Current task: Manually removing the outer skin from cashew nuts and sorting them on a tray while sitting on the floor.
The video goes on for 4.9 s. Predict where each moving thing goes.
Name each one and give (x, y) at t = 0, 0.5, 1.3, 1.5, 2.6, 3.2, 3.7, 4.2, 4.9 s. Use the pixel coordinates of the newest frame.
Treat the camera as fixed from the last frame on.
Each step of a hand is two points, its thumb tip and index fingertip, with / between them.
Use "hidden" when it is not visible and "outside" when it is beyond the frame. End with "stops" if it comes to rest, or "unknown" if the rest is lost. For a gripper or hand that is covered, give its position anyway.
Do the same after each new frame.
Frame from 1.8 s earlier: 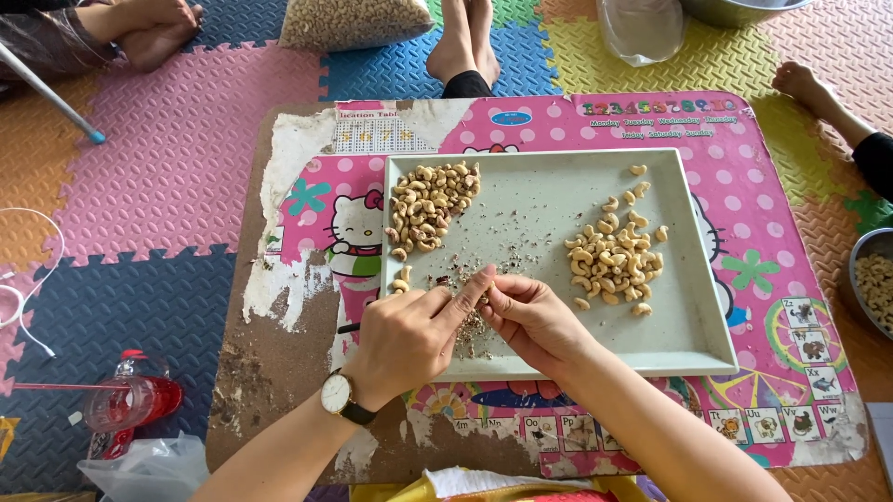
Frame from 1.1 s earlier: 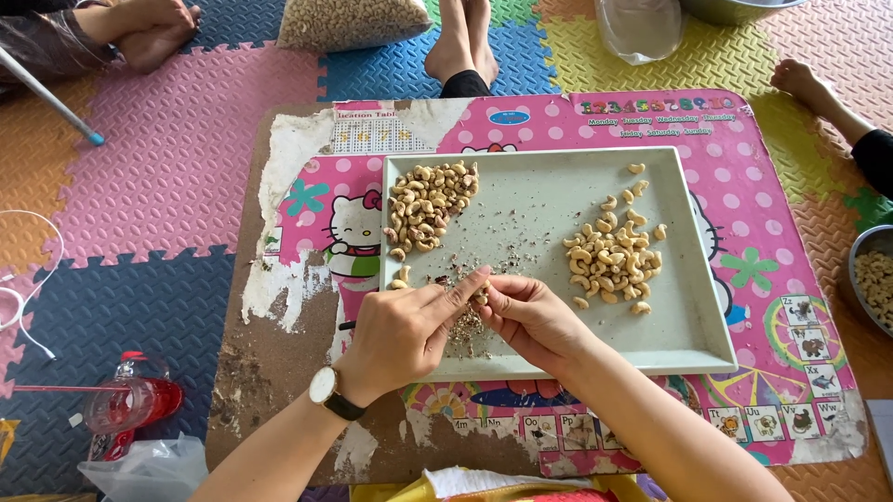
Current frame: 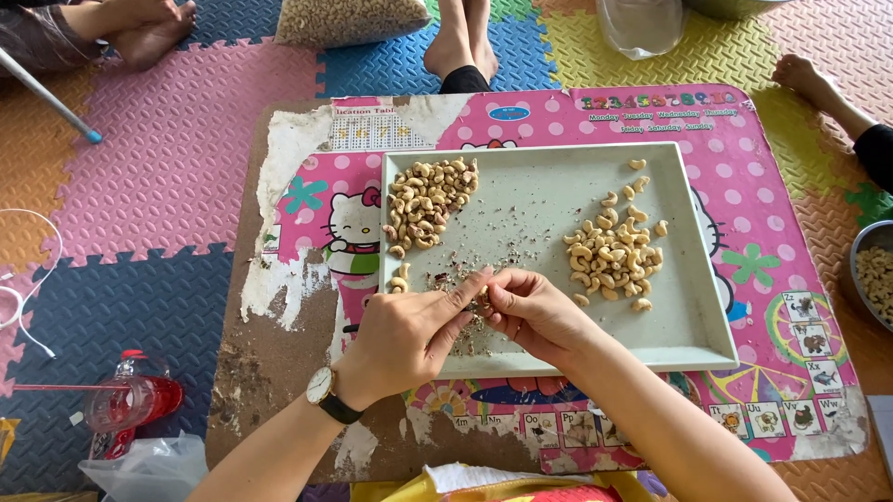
left hand: (468, 310)/(496, 272) (453, 299)/(482, 265) (456, 299)/(481, 263) (454, 295)/(481, 258) (459, 299)/(481, 261) (450, 292)/(478, 260) (456, 295)/(478, 262) (451, 290)/(482, 265) (461, 304)/(482, 264)
right hand: (495, 286)/(491, 289) (495, 282)/(491, 287) (494, 287)/(482, 274) (491, 287)/(479, 271) (485, 290)/(479, 273) (482, 290)/(479, 271) (481, 291)/(480, 270) (475, 294)/(479, 272) (489, 291)/(476, 276)

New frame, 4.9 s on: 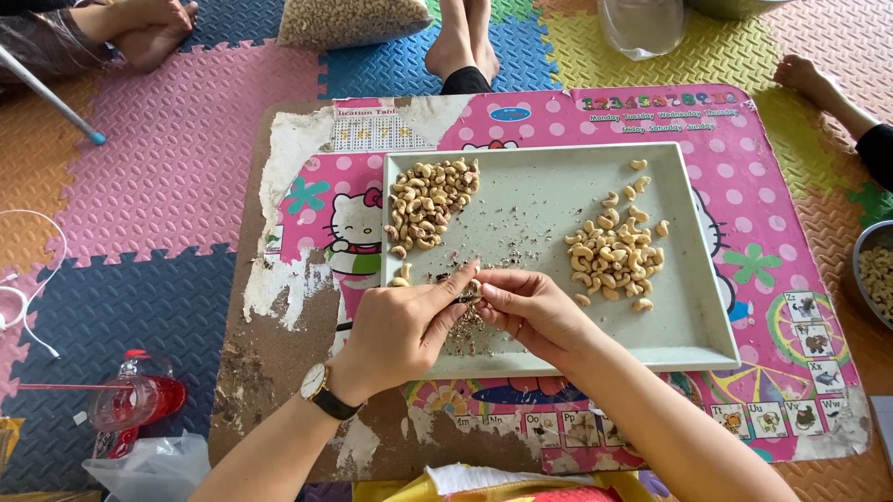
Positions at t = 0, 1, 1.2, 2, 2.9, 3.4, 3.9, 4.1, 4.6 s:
left hand: (460, 302)/(481, 262) (455, 297)/(483, 263) (449, 294)/(481, 264) (456, 297)/(482, 265) (450, 292)/(481, 266) (451, 296)/(480, 269) (448, 291)/(482, 271) (450, 285)/(476, 260) (455, 293)/(478, 259)
right hand: (489, 290)/(477, 275) (485, 294)/(475, 279) (487, 294)/(477, 279) (478, 294)/(481, 274) (472, 299)/(480, 275) (480, 296)/(481, 276) (479, 298)/(482, 279) (479, 300)/(479, 275) (485, 292)/(484, 272)

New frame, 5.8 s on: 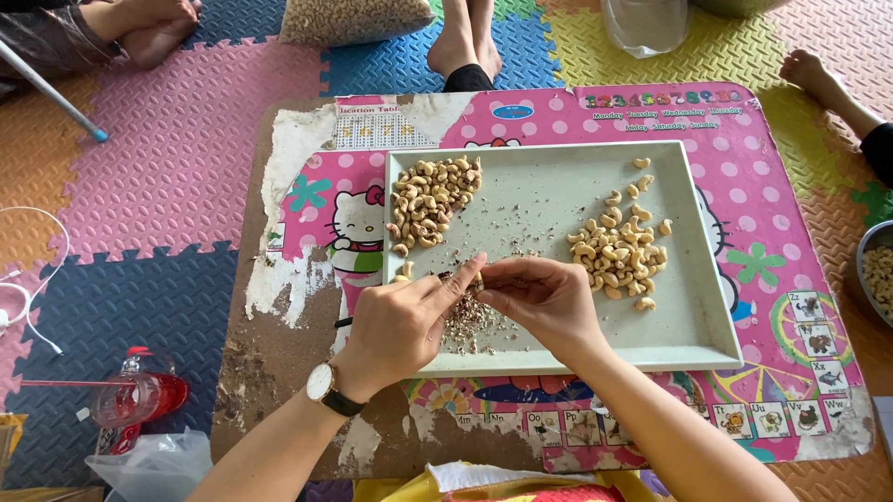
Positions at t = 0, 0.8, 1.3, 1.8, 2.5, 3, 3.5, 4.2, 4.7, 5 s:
left hand: (455, 296)/(482, 258) (451, 289)/(476, 263) (455, 296)/(456, 282) (455, 296)/(463, 302) (456, 298)/(460, 318) (456, 299)/(455, 295) (453, 296)/(459, 301) (456, 299)/(459, 312) (458, 302)/(461, 304) (452, 297)/(456, 299)

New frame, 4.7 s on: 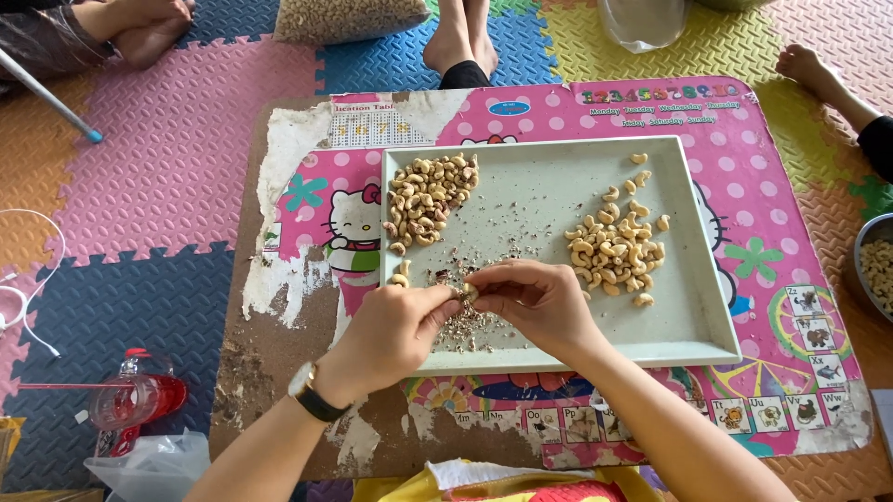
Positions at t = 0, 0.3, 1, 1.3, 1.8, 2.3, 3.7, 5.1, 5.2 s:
left hand: (455, 300)/(459, 302) (450, 295)/(454, 297) (454, 301)/(454, 307) (454, 302)/(459, 309) (457, 298)/(456, 325) (459, 304)/(453, 331) (451, 297)/(481, 262) (450, 297)/(471, 273) (444, 292)/(463, 270)

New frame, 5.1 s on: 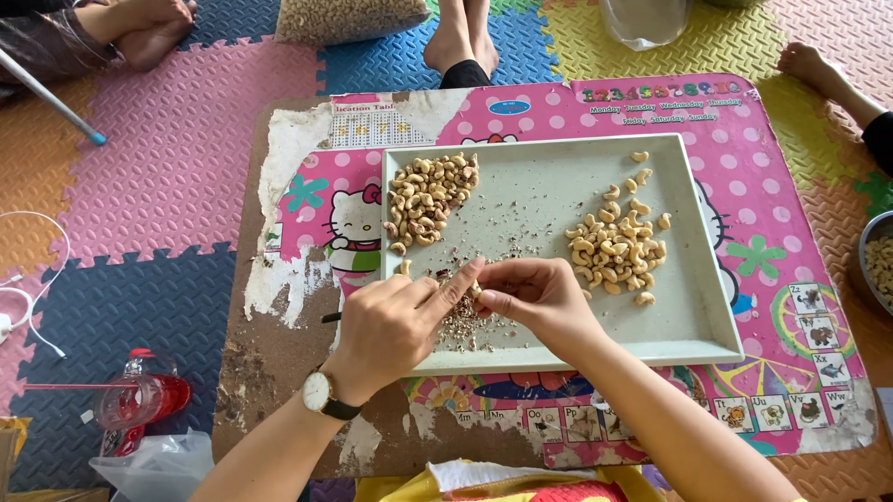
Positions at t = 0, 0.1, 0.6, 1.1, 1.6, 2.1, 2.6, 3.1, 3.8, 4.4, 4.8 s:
small black peeling knife: (399, 301) (395, 299) (383, 297) (339, 289) (340, 295) (381, 266) (406, 319) (406, 308) (413, 307) (414, 302) (407, 305)
cashew nut: (474, 290) (474, 288) (477, 279) (485, 294) (583, 252) hidden hidden hidden hidden hidden hidden
cashew nut: (399, 281) (399, 281) (399, 281) (399, 281) (398, 289) (425, 265) (457, 266) (479, 271) (484, 277) (480, 278) (478, 283)
left hand: (450, 296)/(471, 272) (444, 292)/(463, 269) (441, 283)/(454, 246) (403, 265)/(406, 251) (394, 281)/(390, 279) (418, 265)/(419, 265) (448, 265)/(453, 287) (460, 293)/(480, 239) (449, 299)/(484, 247) (452, 292)/(485, 249) (452, 290)/(488, 261)
right hand: (481, 297)/(475, 281) (481, 293)/(476, 279) (485, 277)/(483, 272) (493, 296)/(491, 288) (583, 265)/(580, 250) (521, 287)/(517, 292) (463, 272)/(459, 251) (504, 277)/(480, 265) (502, 284)/(488, 273) (495, 287)/(483, 274) (492, 287)/(488, 280)

